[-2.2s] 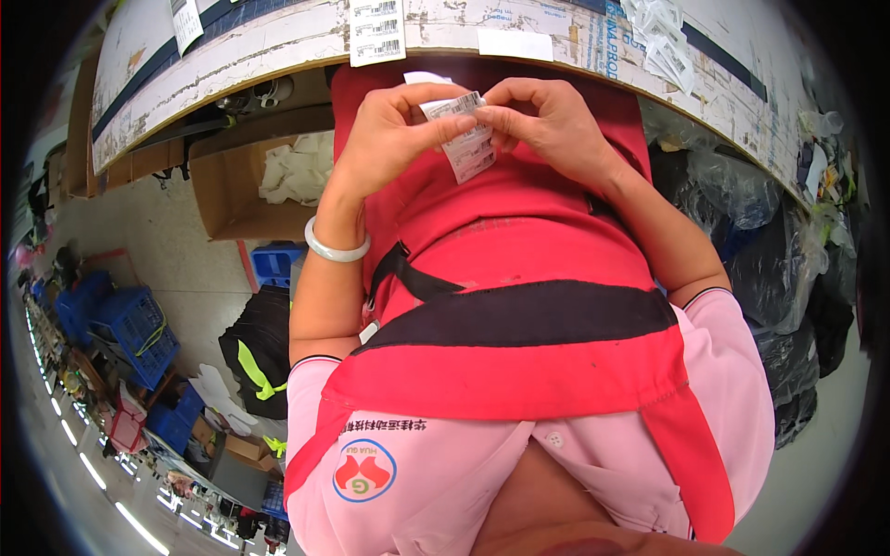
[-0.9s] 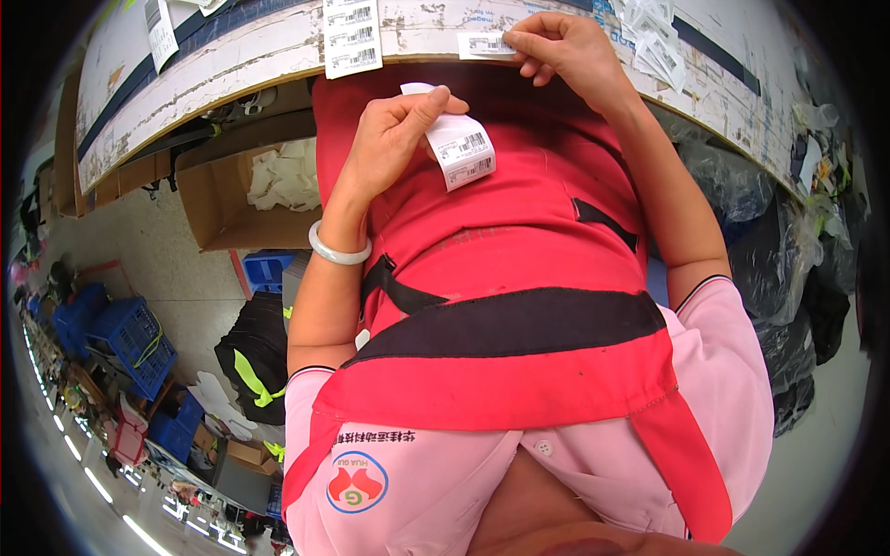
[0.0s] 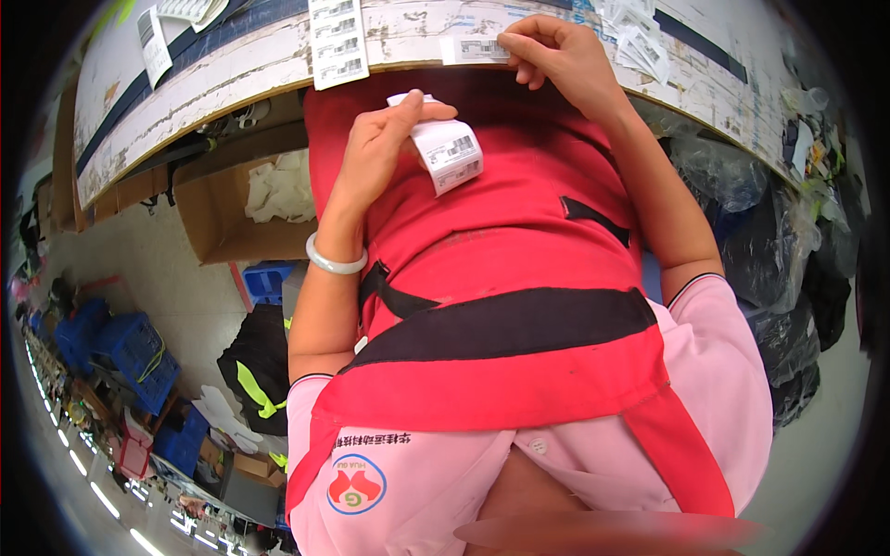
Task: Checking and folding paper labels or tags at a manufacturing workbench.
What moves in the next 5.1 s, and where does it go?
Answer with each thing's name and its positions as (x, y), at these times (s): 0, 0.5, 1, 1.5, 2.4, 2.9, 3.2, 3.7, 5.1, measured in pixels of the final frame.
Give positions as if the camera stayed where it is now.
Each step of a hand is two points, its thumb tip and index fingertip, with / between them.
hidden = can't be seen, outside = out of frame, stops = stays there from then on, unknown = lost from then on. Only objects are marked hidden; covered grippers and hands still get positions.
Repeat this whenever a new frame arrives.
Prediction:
white label backing strip: (442, 142) (437, 135) (438, 136) (437, 154) (435, 152) (435, 151) (430, 153) (437, 143) (398, 145)
small barcode label: (481, 50) (641, 51) (639, 53) (639, 53) (639, 53) (639, 53) hidden hidden hidden
small barcode label: (448, 147) (451, 141) (433, 127) (480, 51) (464, 50) (468, 51) (605, 23) (637, 54) (637, 54)
small barcode label: hidden hidden (448, 158) (443, 175) (442, 174) (442, 174) (442, 175) (448, 155) (435, 144)
small barcode label: hidden hidden (457, 172) (454, 201) (450, 200) (448, 199) (443, 202) (454, 178) (407, 175)
left hand: (419, 99)/(449, 113) (435, 129)/(446, 108) (443, 140)/(447, 118) (410, 104)/(442, 129) unknown
right hand: (506, 40)/(504, 44) (645, 50)/(659, 54) (460, 119)/(459, 129) (502, 47)/(499, 49) (486, 37)/(489, 45) (489, 36)/(490, 46) (623, 38)/(617, 39) (515, 108)/(518, 106) (454, 124)/(455, 116)

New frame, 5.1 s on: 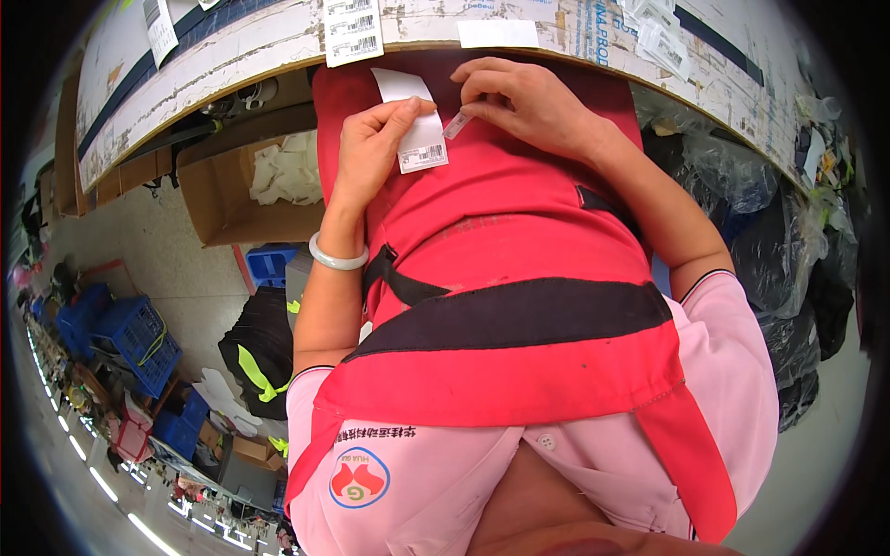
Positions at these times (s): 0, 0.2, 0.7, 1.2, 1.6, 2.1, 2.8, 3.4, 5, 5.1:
white label backing strip: (414, 125) (416, 128) (407, 124) (411, 125) (412, 125) (412, 125) (442, 121) (434, 74) (442, 119) (441, 120)
small barcode label: (458, 124) (455, 113) (449, 110) (493, 27) (489, 28) (489, 29) (656, 48) (663, 52) stops
small barcode label: (423, 156) (421, 156) (414, 148) (417, 149) (418, 149) (420, 148) (469, 134) (472, 102) (488, 31) (486, 31)
right hand: (474, 107)/(475, 99) (468, 97)/(471, 90) (467, 94)/(471, 86) (517, 17)/(519, 27) (513, 19)/(518, 27) (511, 20)/(515, 28) (677, 50)/(677, 55) (487, 112)/(488, 118) (511, 22)/(513, 28) (511, 21)/(513, 27)

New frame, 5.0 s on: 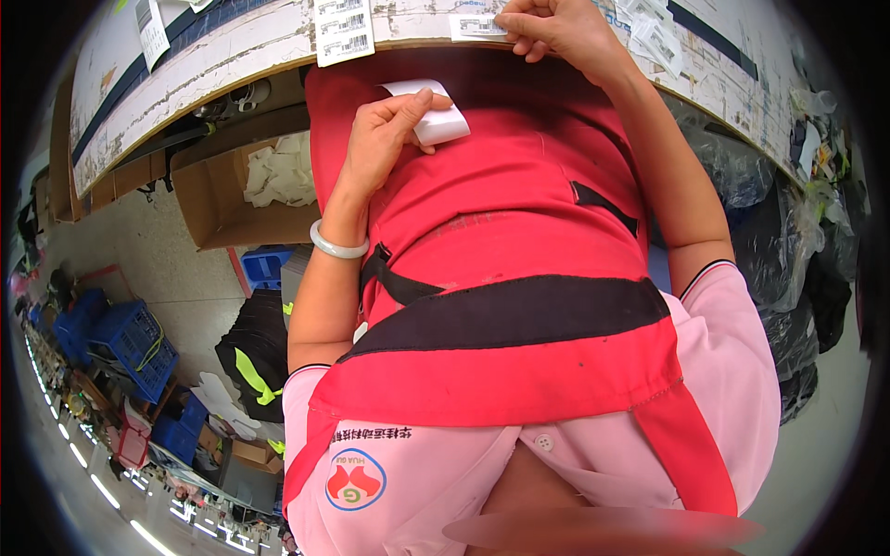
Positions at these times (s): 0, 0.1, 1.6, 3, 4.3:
white label backing strip: (435, 117) (435, 118) (378, 128) hidden hidden
barcode label strip: (343, 31) (343, 31) (343, 31) (353, 129) (431, 114)
small barcode label: (481, 26) (479, 26) (663, 44) (655, 43) (655, 43)
left hand: (424, 93)/(447, 108) (424, 94)/(446, 108) (366, 124)/(377, 108) (344, 89)/(368, 80) (459, 99)/(452, 91)
right hand: (504, 18)/(506, 24) (504, 18)/(506, 24) (662, 51)/(672, 52) (409, 129)/(410, 123) (478, 80)/(469, 87)

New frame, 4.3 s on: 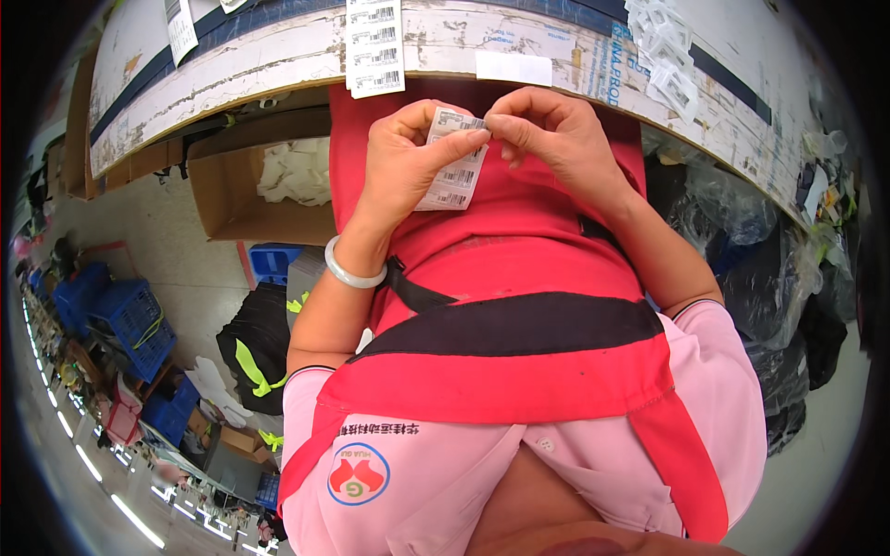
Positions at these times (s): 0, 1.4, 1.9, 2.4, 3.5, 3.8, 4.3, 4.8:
small barcode label: (460, 124) (509, 65) (509, 66) (508, 65) (670, 87) (675, 96) stops
small barcode label: hidden (466, 133) (471, 137) hidden (485, 136) (496, 146) (476, 147) (517, 69)
small barcode label: hidden (457, 154) (460, 157) hidden (459, 154) (474, 161) (471, 162) (465, 154)
left hand: (479, 137)/(473, 128) (457, 126)/(463, 123) (459, 126)/(466, 124) unknown
right hand: (499, 122)/(489, 126) (530, 55)/(530, 62) (532, 54)/(535, 64) (529, 53)/(534, 62) (683, 88)/(687, 93) (590, 100)/(587, 95) (498, 143)/(500, 135) (544, 54)/(543, 61)

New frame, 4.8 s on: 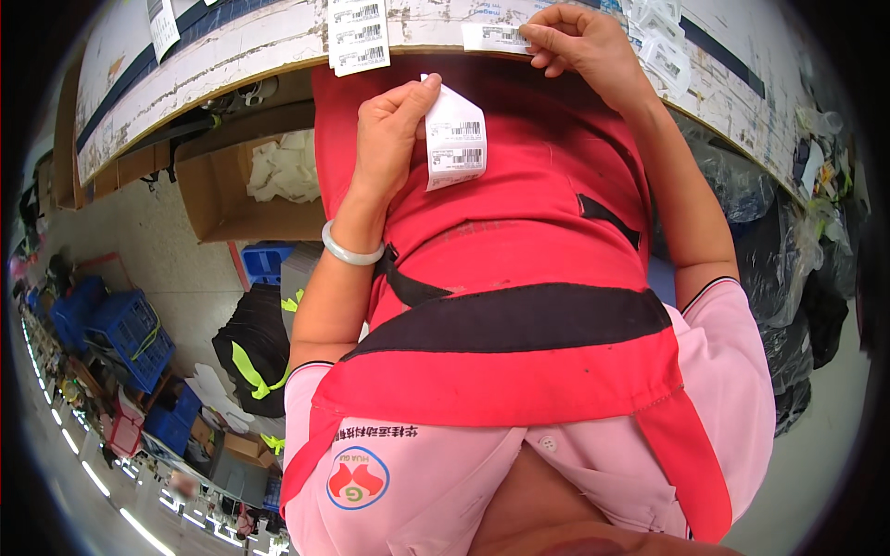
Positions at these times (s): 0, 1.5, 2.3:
small barcode label: (505, 36) (522, 34) (672, 67)
left hand: (430, 80)/(448, 98) (434, 83)/(452, 97) (424, 73)/(441, 73)
right hand: (532, 26)/(531, 34) (551, 31)/(547, 35) (475, 138)/(479, 144)

